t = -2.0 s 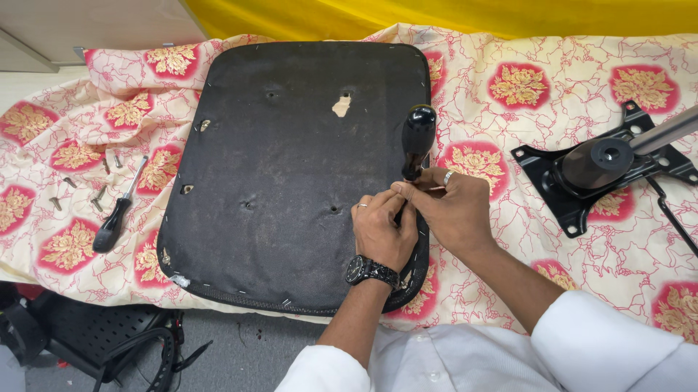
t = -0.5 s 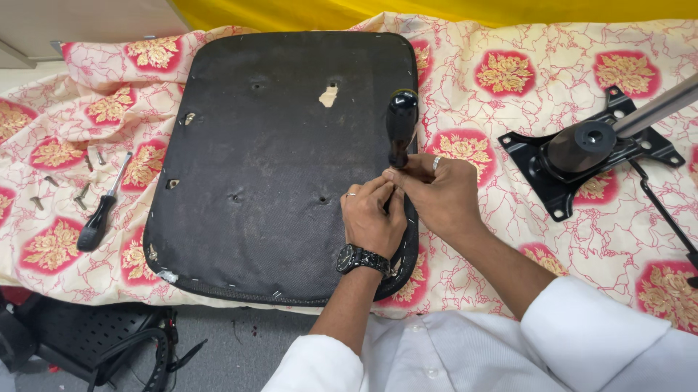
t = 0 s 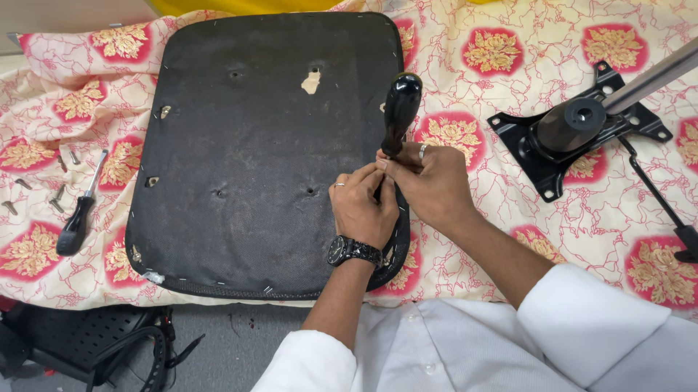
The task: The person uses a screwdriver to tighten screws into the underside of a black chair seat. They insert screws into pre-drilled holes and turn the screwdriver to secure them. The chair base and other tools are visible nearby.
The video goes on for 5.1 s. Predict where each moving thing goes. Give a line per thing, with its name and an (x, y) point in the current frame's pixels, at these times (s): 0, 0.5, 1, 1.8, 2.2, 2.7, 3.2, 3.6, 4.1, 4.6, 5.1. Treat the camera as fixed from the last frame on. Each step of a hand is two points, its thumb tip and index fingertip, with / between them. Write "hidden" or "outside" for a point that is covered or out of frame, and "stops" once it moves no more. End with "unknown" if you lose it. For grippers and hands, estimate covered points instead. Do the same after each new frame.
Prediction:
large black-handled screwdriver: (396, 128) (379, 133) (377, 128) (412, 128) (400, 136) (399, 146) (392, 142) (385, 146) (390, 144) (411, 131) (411, 138)
right hand: (385, 164)/(386, 158) (379, 167)/(380, 158) (384, 163)/(389, 157) (388, 166)/(390, 159) (386, 167)/(389, 164) (386, 172)/(386, 168) (381, 166)/(383, 161) (383, 170)/(380, 161) (381, 172)/(384, 160) (387, 169)/(387, 160) (392, 170)/(383, 115)

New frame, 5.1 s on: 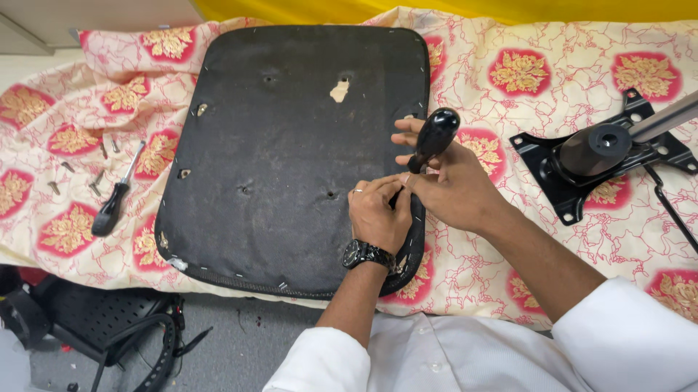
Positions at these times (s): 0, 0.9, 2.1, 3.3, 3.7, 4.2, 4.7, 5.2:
large black-handled screwdriver: (426, 148) (432, 142) (412, 140) (411, 133) (411, 137) stops
left hand: (406, 188)/(403, 183) (409, 189)/(406, 184) (407, 190)/(404, 180) (408, 189)/(404, 180) (407, 190)/(404, 181) (407, 193)/(404, 185) (406, 194)/(403, 197) (407, 192)/(402, 197)
right hand: (406, 178)/(401, 124) (412, 166)/(409, 138) (401, 165)/(408, 138) (399, 162)/(415, 127) (397, 162)/(409, 135) (397, 164)/(402, 140) (399, 172)/(401, 146) (393, 170)/(414, 157)

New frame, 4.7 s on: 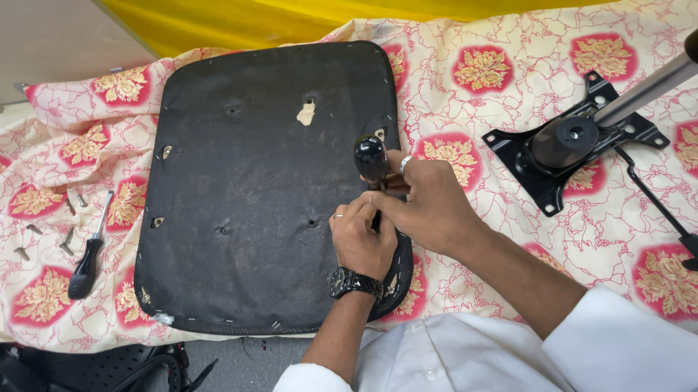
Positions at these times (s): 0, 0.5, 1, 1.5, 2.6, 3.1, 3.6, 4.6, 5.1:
large black-handled screwdriver: (372, 167) (377, 162) (390, 148) (399, 195) (422, 166) (402, 163) (398, 180) (384, 161) (402, 161)
left hand: (385, 212)/(382, 216) (386, 211)/(382, 216) (388, 202)/(380, 196) (354, 272)/(354, 255) (391, 210)/(387, 202) (389, 212)/(386, 205) (389, 209)/(386, 211) (389, 211)/(389, 204) (393, 210)/(392, 203)
right hand: (372, 195)/(370, 169) (366, 193)/(385, 177) (365, 182)/(377, 164) (385, 219)/(462, 139) (401, 184)/(409, 171) (384, 187)/(400, 165) (383, 202)/(388, 176) (373, 185)/(377, 164) (379, 176)/(395, 149)

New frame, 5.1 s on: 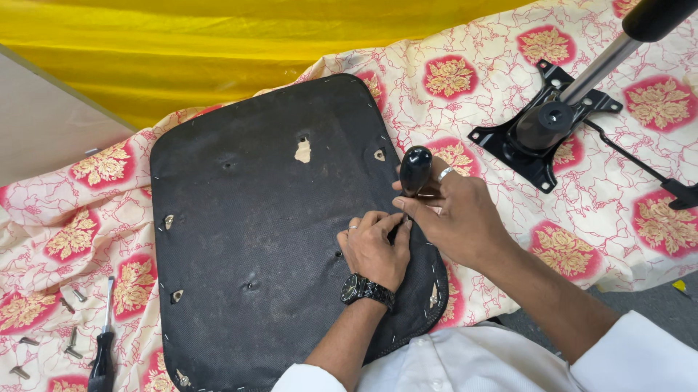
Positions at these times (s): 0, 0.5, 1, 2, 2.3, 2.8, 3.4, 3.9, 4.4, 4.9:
large black-handled screwdriver: (412, 180) (420, 174) (408, 180) (420, 176) (406, 179) (402, 176) (417, 168) (400, 193) (417, 198) (424, 194)
metal screw: (405, 218) (406, 219) (407, 219) (408, 218) (408, 218) (407, 217) (406, 216) (387, 226) (394, 230) (417, 233)
right hand: (396, 199)/(402, 170) (401, 197)/(420, 171) (388, 199)/(407, 173) (401, 195)/(424, 177) (402, 205)/(405, 182) (397, 199)/(407, 182) (392, 183)/(422, 172) (393, 206)/(395, 192) (399, 203)/(409, 203) (410, 212)/(414, 199)

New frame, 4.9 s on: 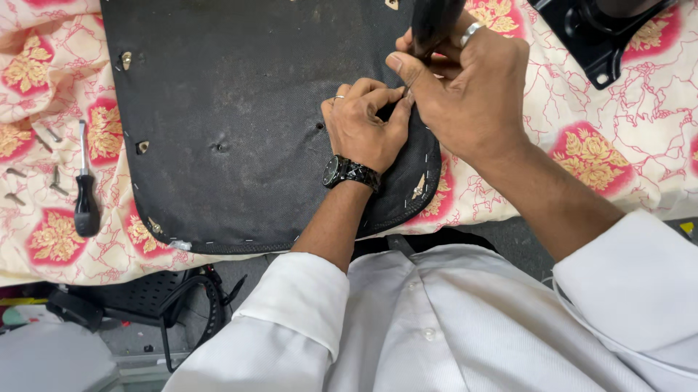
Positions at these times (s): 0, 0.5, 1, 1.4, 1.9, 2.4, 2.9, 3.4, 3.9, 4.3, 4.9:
large black-handled screwdriver: (428, 35) (424, 47) (431, 4) (213, 67) (46, 110) outside outside outside (25, 130) (69, 149) (202, 147)
metal screw: (407, 93) hidden hidden hidden (35, 197) (32, 202) stops
metal screw: (56, 175) (56, 175) (56, 175) (56, 175) (56, 175) (56, 175) (1, 172) outside outside outside outside
left hand: (410, 99)/(401, 95) (407, 102)/(400, 100) (391, 101)/(372, 72) (250, 118)/(262, 129) (29, 180)/(32, 172) (47, 183)/(38, 177) (9, 178)/(5, 180) outside outside outside outside
right hand: (403, 60)/(412, 41) (405, 81)/(414, 64) (397, 22)/(408, 11) (187, 93)/(206, 87) (25, 112)/(55, 112) outside outside outside/(5, 125) (16, 120)/(37, 121) (60, 141)/(86, 141) (181, 138)/(204, 139)

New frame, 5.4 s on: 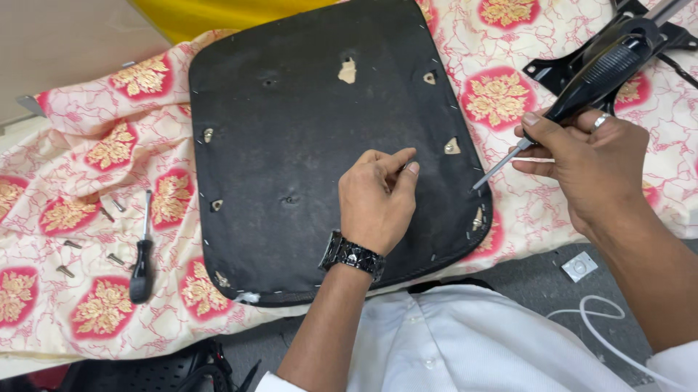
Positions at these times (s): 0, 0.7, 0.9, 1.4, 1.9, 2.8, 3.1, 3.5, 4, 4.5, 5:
large black-handled screwdriver: (567, 109) (600, 103) (596, 104) (600, 90) (582, 66) (518, 4) outside outside outside outside outside
metal screw: (317, 176) (428, 167) (431, 158) (432, 161) (435, 140) (420, 80) stops
left hand: (412, 165)/(411, 149) (440, 169)/(429, 152) (440, 159)/(434, 150) (443, 163)/(437, 155) (445, 140)/(437, 132) (422, 76)/(413, 47) (421, 77)/(404, 45) stops
right hand: (533, 118)/(532, 123) (577, 111)/(570, 113) (572, 112)/(567, 113) (577, 94)/(571, 98) (559, 71)/(554, 76) (498, 6)/outside outside outside outside outside (424, 4)/outside

